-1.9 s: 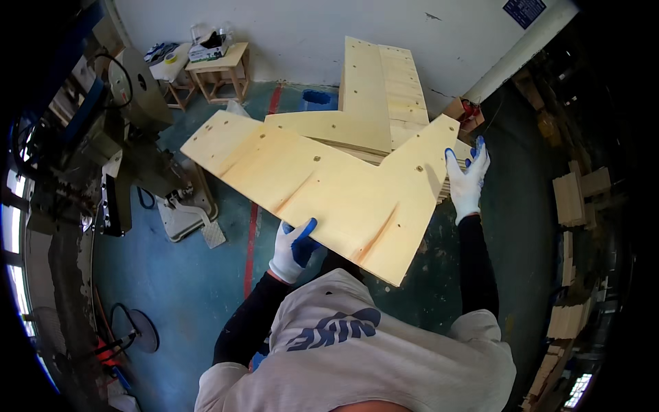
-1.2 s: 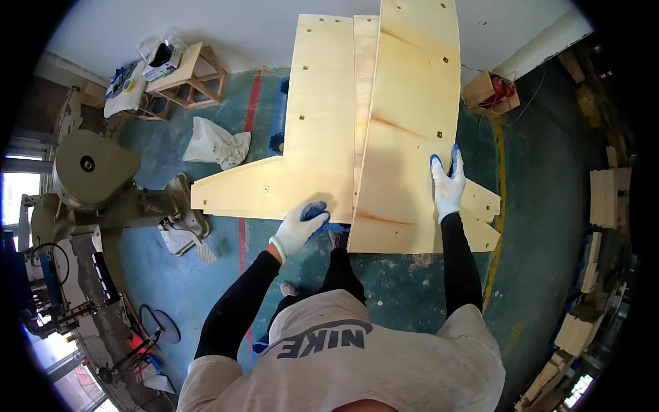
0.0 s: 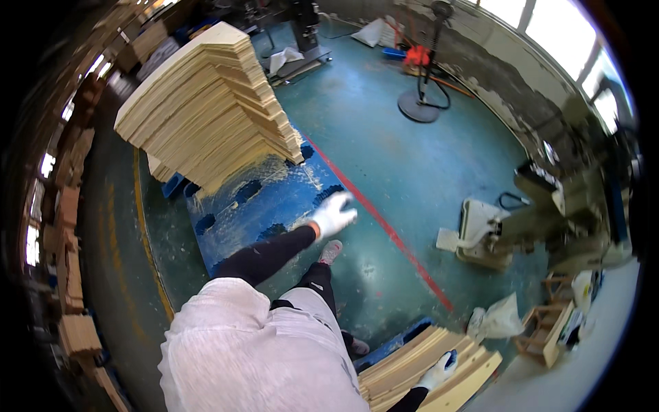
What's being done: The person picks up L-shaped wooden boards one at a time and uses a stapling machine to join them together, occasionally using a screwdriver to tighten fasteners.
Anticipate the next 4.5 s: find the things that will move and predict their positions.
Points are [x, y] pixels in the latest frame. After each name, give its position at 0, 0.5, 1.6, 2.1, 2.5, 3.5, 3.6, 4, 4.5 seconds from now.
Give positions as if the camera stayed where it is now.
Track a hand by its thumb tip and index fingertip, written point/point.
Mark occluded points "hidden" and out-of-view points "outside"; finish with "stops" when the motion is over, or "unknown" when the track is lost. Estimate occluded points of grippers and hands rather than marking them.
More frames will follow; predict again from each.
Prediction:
plain L-shaped plywood board: [191, 54] [190, 44] [202, 122] [242, 166] [379, 171] [519, 287] [491, 287] [425, 231] [462, 183]
left hand: [355, 212]/[350, 198] [252, 43]/[239, 44] [257, 209]/[237, 193] [248, 216]/[228, 198] [341, 189]/[346, 180] [497, 246]/[504, 246] [474, 252]/[483, 255] [432, 169]/[424, 186] [443, 141]/[437, 148]
right hand: [449, 354]/[452, 352] [419, 234]/[420, 232] [258, 138]/[256, 133] [315, 186]/[311, 176] [422, 219]/[427, 205] [407, 324]/[425, 309] [388, 342]/[403, 338] [370, 323]/[376, 320] [449, 288]/[451, 288]

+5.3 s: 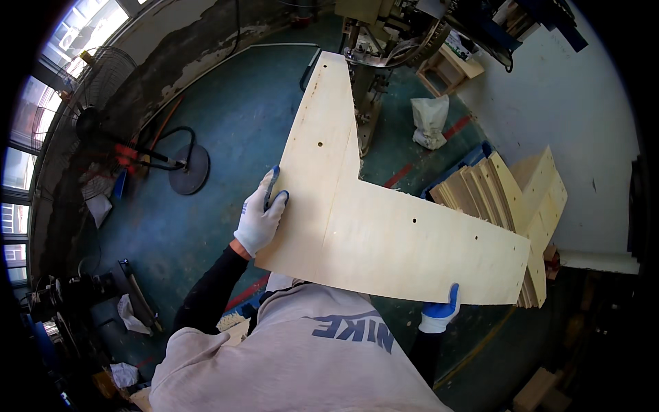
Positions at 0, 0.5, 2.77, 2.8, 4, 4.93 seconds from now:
plain L-shaped plywood board: [360, 225] [374, 215] [375, 213] [375, 214] [372, 225] [273, 182]
left hand: [285, 196]/[277, 172] [318, 146]/[307, 122] [313, 171]/[303, 161] [312, 171]/[303, 163] [311, 184]/[310, 184] [214, 136]/[221, 136]
right hand: [459, 285]/[453, 271] [469, 278]/[462, 263] [463, 275]/[455, 259] [463, 275]/[454, 259] [457, 275]/[447, 258] [374, 217]/[360, 223]

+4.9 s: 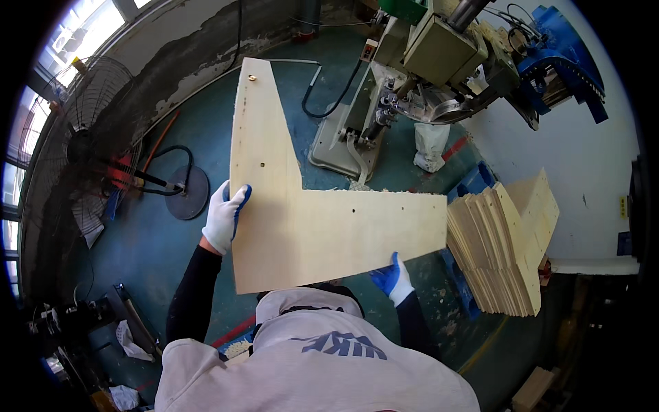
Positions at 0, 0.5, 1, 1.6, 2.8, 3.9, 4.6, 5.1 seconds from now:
plain L-shaped plywood board: [304, 229] [217, 177] [198, 208] [231, 182] [221, 179] [242, 174] [240, 178] [235, 189]
screwdriver with red and black handle: hidden hidden hidden hidden [267, 135] [268, 147] [278, 174] [307, 99]
left hand: [247, 187]/[252, 185] [201, 183]/[201, 177] [180, 209]/[178, 204] [221, 186]/[218, 181] [230, 160]/[230, 159] [258, 140]/[257, 138] [256, 143]/[256, 140] [246, 154]/[247, 150]
right hand: [395, 253]/[379, 258] outside outside unknown

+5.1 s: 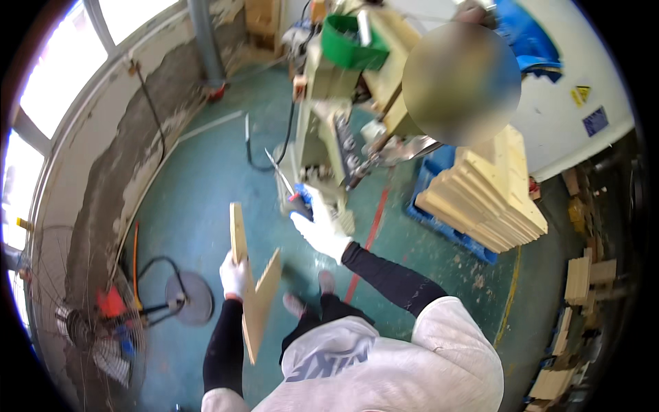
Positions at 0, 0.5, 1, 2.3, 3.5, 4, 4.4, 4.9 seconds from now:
plain L-shaped plywood board: [252, 294] [254, 300] [254, 302] [401, 297] [431, 305] [434, 295] [437, 292] [436, 285]
screwdriver with red and black handle: [292, 194] [311, 137] [354, 26] hidden hidden hidden hidden hidden
left hand: [243, 257]/[241, 251] [249, 263]/[245, 257] [254, 289]/[251, 284] [340, 273]/[315, 256] [375, 277]/[356, 258] [383, 260]/[365, 240] [376, 257]/[361, 236] [382, 257]/[361, 238]
right hand: [296, 217]/[301, 184] [336, 25]/[348, 14] [346, 156]/[344, 126] [463, 289]/[451, 282] [484, 303]/[472, 295] [485, 299]/[474, 291] [491, 293]/[478, 287] [491, 283]/[477, 278]

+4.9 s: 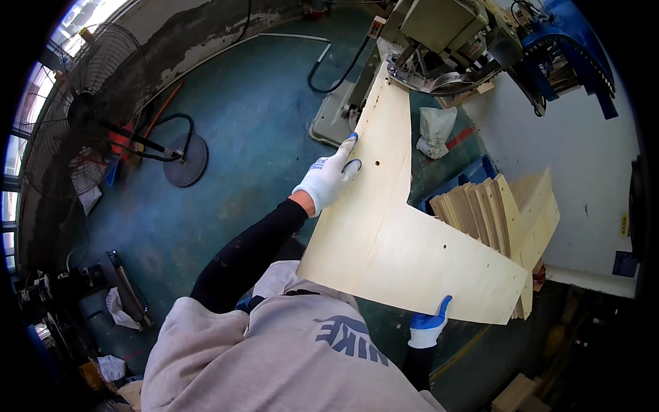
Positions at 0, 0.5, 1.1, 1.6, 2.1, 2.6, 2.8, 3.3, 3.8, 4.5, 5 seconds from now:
plain L-shaped plywood board: [394, 245] [377, 247] [357, 250] [365, 253] [379, 259] [380, 251] [384, 247] [394, 240] [399, 243] [387, 237] [396, 235]
left hand: [356, 166]/[348, 141] [347, 178]/[341, 172] [317, 192]/[312, 180] [329, 180]/[324, 172] [345, 177]/[341, 170] [348, 165]/[341, 147] [362, 145]/[360, 117] [389, 119]/[381, 97] [388, 121]/[379, 99] [350, 169]/[345, 142] [357, 169]/[350, 142]
right hand: [452, 297]/[442, 282] [429, 293]/[419, 272] [414, 284]/[403, 263] [425, 299]/[414, 278] [435, 312]/[427, 289] [440, 305]/[431, 283] [444, 301]/[434, 279] [454, 298]/[442, 275] [463, 296]/[449, 275] [457, 300]/[449, 276] [463, 295]/[456, 272]

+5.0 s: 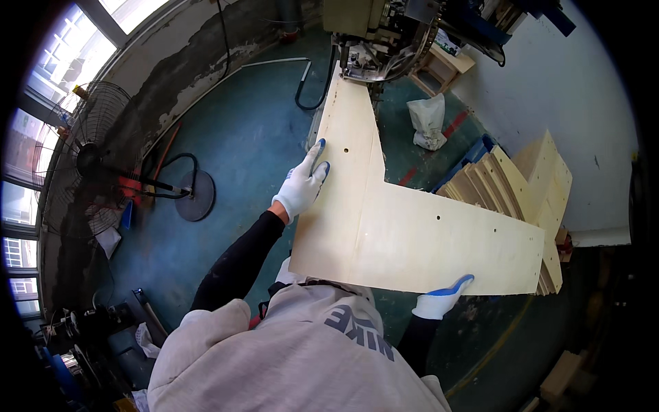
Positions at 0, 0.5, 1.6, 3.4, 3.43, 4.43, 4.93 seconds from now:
plain L-shaped plywood board: [381, 227] [385, 223] [377, 147] [381, 142] [367, 125] [255, 195] [302, 221]
left hand: [326, 170]/[318, 147] [319, 195]/[312, 164] [318, 110]/[313, 96] [334, 105]/[333, 95] [335, 105]/[333, 93] [230, 201]/[233, 205] [268, 235]/[268, 237]
right hand: [470, 278]/[460, 255] [467, 269]/[460, 252] [471, 200]/[461, 187] [340, 145]/[335, 146] [324, 144]/[319, 145] [210, 174]/[213, 174] [271, 183]/[266, 182]

